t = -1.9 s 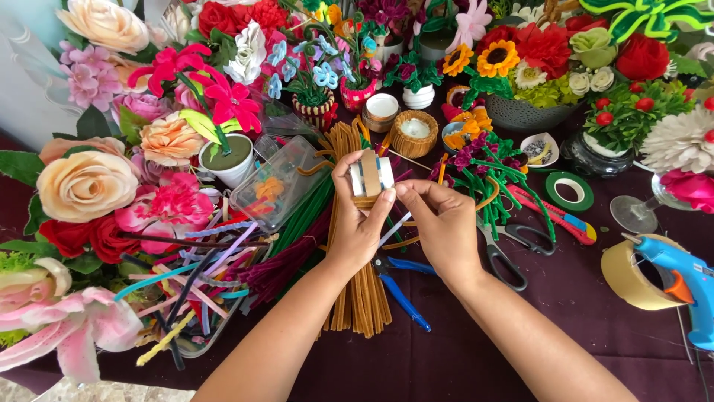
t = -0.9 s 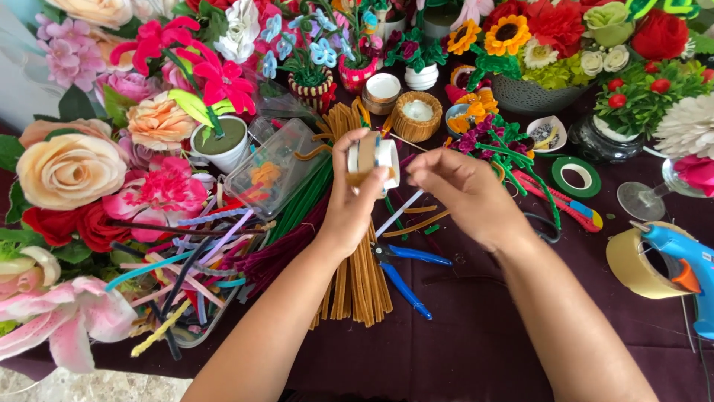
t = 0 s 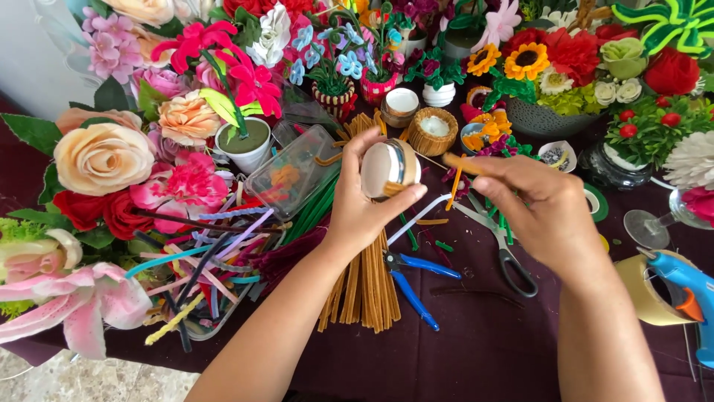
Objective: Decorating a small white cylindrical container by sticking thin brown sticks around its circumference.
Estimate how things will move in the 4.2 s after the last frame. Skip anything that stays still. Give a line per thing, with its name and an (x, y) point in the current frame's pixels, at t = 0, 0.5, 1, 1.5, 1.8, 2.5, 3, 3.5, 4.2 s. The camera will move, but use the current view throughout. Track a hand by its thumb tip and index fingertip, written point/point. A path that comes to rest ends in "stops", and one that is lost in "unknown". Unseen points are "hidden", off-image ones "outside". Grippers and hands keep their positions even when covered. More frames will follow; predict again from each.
small white cylindrical container: (389, 169) (392, 175) (404, 185) (398, 172) (403, 173) (399, 171) (401, 174) (399, 167) (398, 165)
long brown pipe cleaner: (482, 171) (461, 193) (459, 203) (449, 178) (454, 177) (514, 197) (511, 199) (483, 198) (454, 194)
left hand: (420, 191)/(379, 132) (413, 196)/(405, 149) (425, 206)/(420, 159) (424, 209)/(392, 138) (420, 208)/(393, 138) (405, 194)/(415, 151) (408, 198)/(421, 160) (420, 193)/(421, 180) (419, 188)/(404, 161)
right hand: (474, 185)/(461, 158) (435, 203)/(431, 183) (422, 213)/(413, 195) (441, 180)/(423, 160) (442, 177)/(428, 155) (449, 184)/(446, 186) (439, 186)/(439, 190) (446, 186)/(430, 177) (427, 190)/(424, 183)

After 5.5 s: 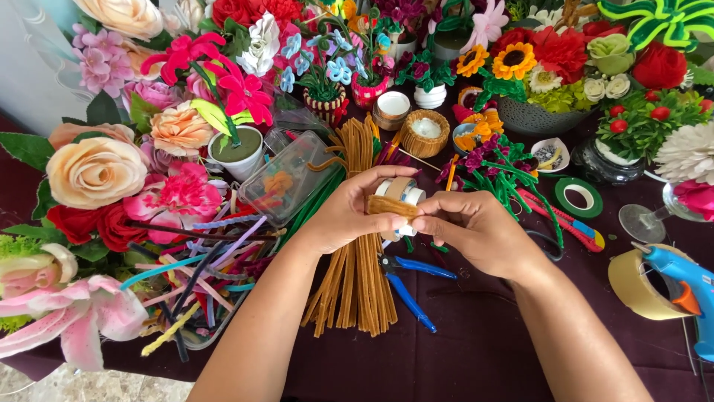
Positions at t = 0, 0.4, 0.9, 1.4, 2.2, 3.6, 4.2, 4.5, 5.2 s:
small white cylindrical container: (397, 205) (379, 178) (367, 168) (387, 182) (387, 182) (389, 178) (395, 176) (394, 176) (400, 181)
blue-handled cutting pliers: (406, 278) (406, 278) (428, 238) (426, 222) (425, 228) (404, 282) stops
long brown pipe cleaner: (426, 213) (425, 166) (414, 141) (451, 173) (449, 174) (443, 237) stops
left hand: (402, 230)/(410, 173) (383, 180)/(376, 151) (371, 168)/(354, 141) (400, 192)/(384, 153) (400, 192)/(384, 155) (402, 197)/(383, 149) (406, 196)/(388, 150) (406, 194)/(387, 146) (414, 201)/(401, 150)
right hand: (415, 227)/(405, 219) (404, 266)/(418, 241) (425, 258)/(416, 235) (425, 230)/(411, 233) (420, 220)/(410, 242) (413, 181)/(407, 181) (421, 184)/(420, 183) (413, 194)/(415, 184) (420, 199)/(415, 190)

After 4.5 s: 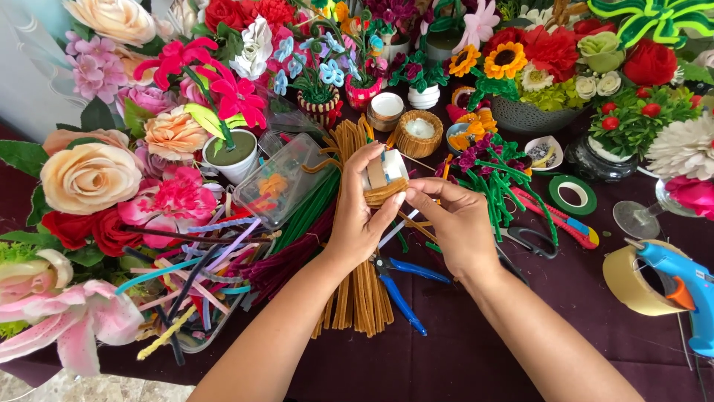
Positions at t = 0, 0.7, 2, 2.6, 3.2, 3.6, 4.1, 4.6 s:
small white cylindrical container: (386, 176) (391, 181) (380, 171) (374, 176) (382, 180) (385, 180) (381, 179) (371, 170)
long brown pipe cleaner: (427, 233) (427, 233) (426, 187) (429, 184) (455, 203) (455, 204) (447, 202) (409, 193)
left hand: (397, 194)/(378, 147) (406, 200)/(391, 150) (398, 195)/(378, 144) (401, 199)/(373, 138) (395, 205)/(398, 151) (395, 205)/(403, 155) (397, 202)/(393, 146) (399, 197)/(369, 141)
right hand: (405, 194)/(407, 184) (412, 198)/(407, 189) (411, 186)/(408, 176) (433, 181)/(424, 165) (426, 194)/(419, 198) (426, 196)/(416, 202) (421, 196)/(411, 199) (412, 197)/(404, 187)

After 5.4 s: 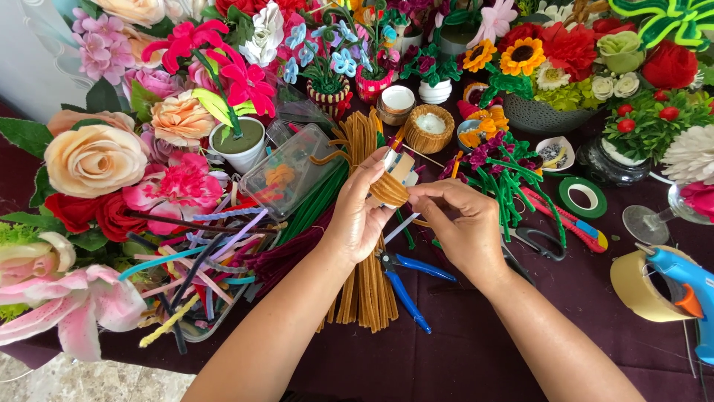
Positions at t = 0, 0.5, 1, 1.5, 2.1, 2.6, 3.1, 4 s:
small white cylindrical container: (394, 178) (401, 174) (380, 173) (370, 167) (388, 175) stops
blue-handled cutting pliers: (406, 278) (406, 278) (406, 278) (410, 259) (424, 218) (425, 222) (430, 227) (411, 279)
long brown pipe cleaner: (424, 198) (429, 193) (419, 179) (411, 156) (440, 177) (440, 179) (421, 222) (421, 222)
left hand: (382, 166)/(387, 153) (389, 172)/(388, 143) (387, 169)/(384, 153) (368, 159)/(363, 145) (397, 177)/(379, 151) (398, 179)/(381, 153) (398, 175)/(378, 151) (403, 179)/(380, 148)
right hand: (411, 197)/(406, 190) (421, 190)/(415, 185) (426, 208)/(425, 202) (412, 283)/(411, 253) (421, 220)/(407, 226) (423, 213)/(410, 233) (425, 213)/(411, 236) (418, 181)/(413, 180)

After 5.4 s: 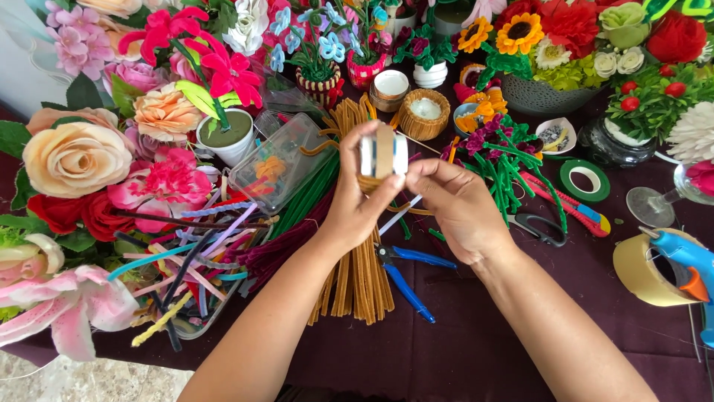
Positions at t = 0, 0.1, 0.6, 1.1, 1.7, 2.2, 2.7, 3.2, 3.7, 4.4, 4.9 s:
small white cylindrical container: (383, 155) (360, 145) (349, 144) (378, 156) (383, 162) (384, 168) (393, 173) (387, 165) (387, 166) (400, 186) (403, 196)
long brown pipe cleaner: (413, 210) (413, 210) (392, 189) (413, 164) (413, 178) (417, 181) (398, 186) (403, 181) (406, 178) (412, 194) (412, 215)
left hand: (398, 180)/(373, 126) (375, 158)/(348, 116) (346, 138)/(332, 112) (410, 181)/(373, 124) (416, 188)/(383, 130) (408, 182)/(384, 133) (400, 176)/(406, 159) (399, 170)/(392, 150) (405, 180)/(387, 139) (420, 213)/(416, 160) (423, 229)/(414, 163)
right hand: (402, 175)/(403, 169) (404, 170)/(401, 161) (401, 192)/(393, 188) (425, 170)/(418, 156) (414, 179)/(418, 161) (414, 187)/(421, 162) (440, 154)/(437, 152) (409, 180)/(407, 177) (411, 180)/(409, 181) (417, 192)/(415, 181) (417, 215)/(414, 204)

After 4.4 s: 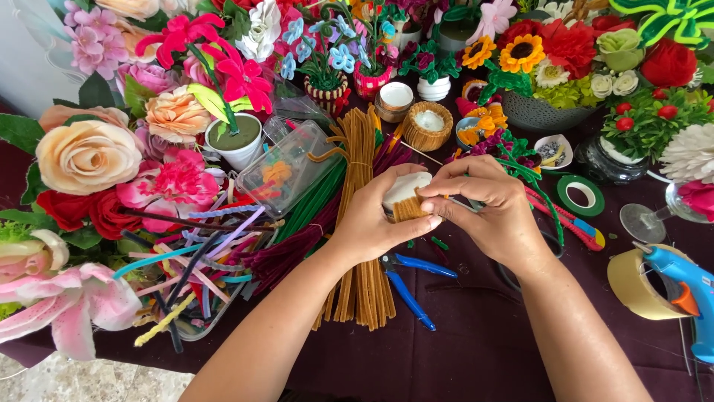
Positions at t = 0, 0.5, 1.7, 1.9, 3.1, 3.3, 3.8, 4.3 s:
small white cylindrical container: (408, 195) (410, 205) (394, 172) (399, 173) (375, 162) (368, 160) (384, 179) (362, 158)
long brown pipe cleaner: (421, 203) (419, 223) (397, 184) (400, 185) (367, 161) (365, 164) (380, 205) (356, 162)
left hand: (427, 222)/(424, 170) (428, 238)/(421, 174) (400, 176)/(393, 145) (387, 171)/(397, 147) (366, 154)/(384, 148) (365, 157)/(383, 143) (407, 202)/(369, 145) (350, 156)/(369, 138)
right hand: (424, 202)/(423, 191) (423, 224)/(420, 213) (407, 194)/(411, 189) (410, 194)/(416, 187) (406, 294)/(408, 252) (414, 212)/(410, 206) (415, 201)/(414, 193) (401, 324)/(400, 251)

